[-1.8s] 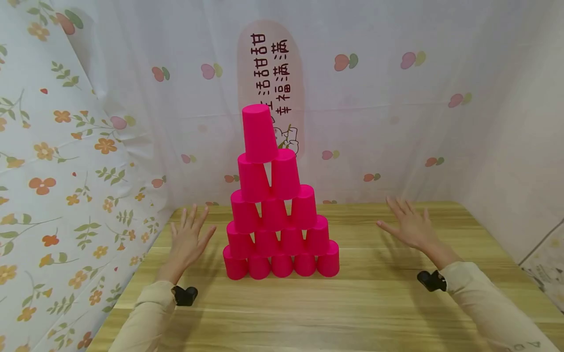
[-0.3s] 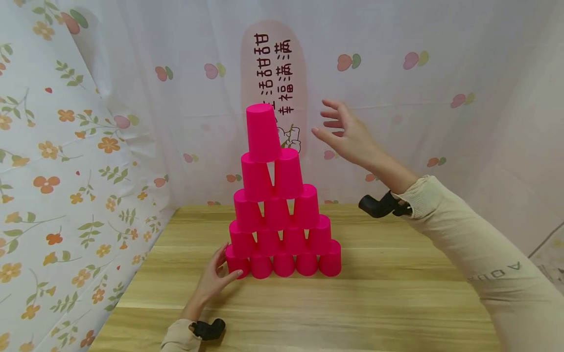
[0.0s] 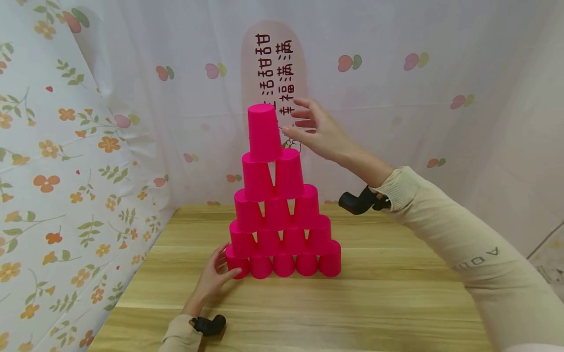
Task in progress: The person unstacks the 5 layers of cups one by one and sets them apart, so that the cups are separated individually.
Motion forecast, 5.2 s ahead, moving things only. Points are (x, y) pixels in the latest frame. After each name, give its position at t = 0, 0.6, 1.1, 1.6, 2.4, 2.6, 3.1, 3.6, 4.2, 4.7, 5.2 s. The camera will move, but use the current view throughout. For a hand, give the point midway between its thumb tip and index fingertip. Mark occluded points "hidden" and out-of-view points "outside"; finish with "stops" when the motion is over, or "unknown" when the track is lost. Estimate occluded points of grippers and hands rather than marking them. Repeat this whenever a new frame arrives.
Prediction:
pink plastic cup: (264, 133) (264, 132) (269, 122) (315, 113) (358, 191) (360, 204) (359, 222) stops
right hand: (292, 115) (264, 124) (272, 117) (319, 108) (364, 187) (367, 200) (365, 219) (365, 220) (372, 188) (363, 147) (316, 144)

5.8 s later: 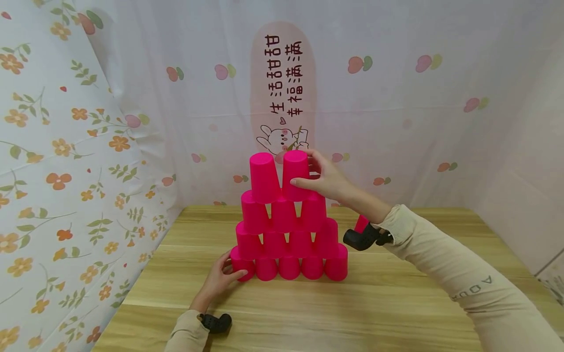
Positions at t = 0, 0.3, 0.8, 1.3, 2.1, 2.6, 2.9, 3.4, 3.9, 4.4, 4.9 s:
pink plastic cup: (296, 175) (296, 175) (307, 160) (354, 150) (403, 186) (394, 217) (390, 226) stops
right hand: (298, 167) (298, 168) (311, 153) (359, 143) (411, 179) (401, 212) (396, 222) (396, 223) (398, 209) (393, 179) (351, 157)

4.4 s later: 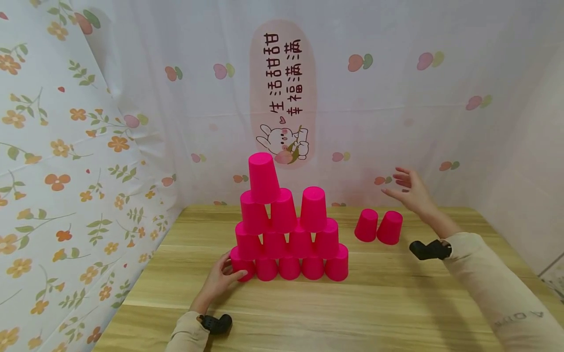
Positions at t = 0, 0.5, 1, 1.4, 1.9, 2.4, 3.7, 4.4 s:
pink plastic cup: (264, 178) (264, 178) (264, 178) (264, 178) (264, 178) (276, 163) (412, 154) (430, 209)
right hand: (394, 178) (351, 157) (298, 154) (270, 162) (265, 171) (277, 158) (420, 149) (438, 202)

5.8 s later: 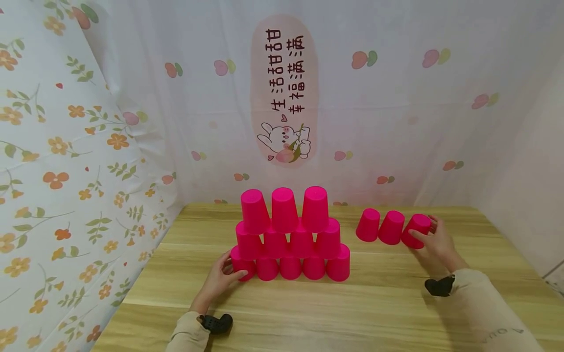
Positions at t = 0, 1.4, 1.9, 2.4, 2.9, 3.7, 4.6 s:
pink plastic cup: (316, 208) (316, 208) (314, 209) (315, 207) (354, 187) (450, 191) (446, 236)
right hand: (426, 222) (335, 184) (316, 203) (318, 202) (359, 180) (459, 183) (455, 232)

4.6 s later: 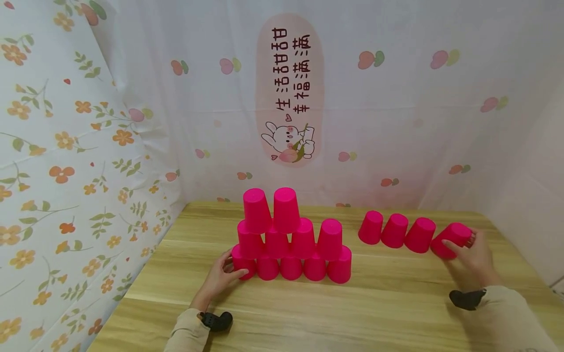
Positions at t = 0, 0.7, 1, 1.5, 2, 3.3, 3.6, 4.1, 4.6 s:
pink plastic cup: (286, 209) (286, 209) (286, 209) (286, 209) (286, 209) (286, 209) (286, 209) (291, 203) (324, 186)
right hand: (460, 237) (454, 236) (457, 232) (468, 201) (429, 171) (289, 198) (289, 203) (294, 197) (330, 178)

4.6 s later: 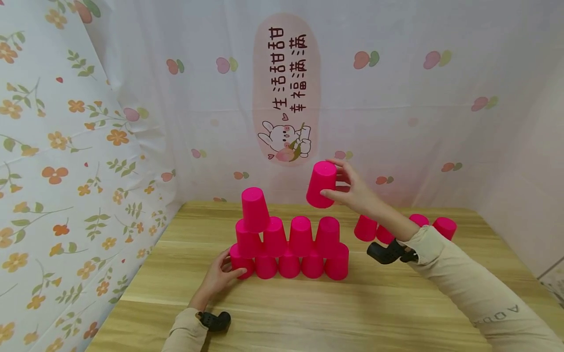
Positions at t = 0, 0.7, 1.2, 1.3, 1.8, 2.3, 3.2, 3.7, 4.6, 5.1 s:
pink plastic cup: (322, 185) (416, 180) (462, 222) (462, 231) (454, 254) stops
right hand: (328, 177) (427, 172) (470, 216) (469, 226) (467, 249) (466, 250) (475, 219) (420, 183) (272, 191) (259, 202)

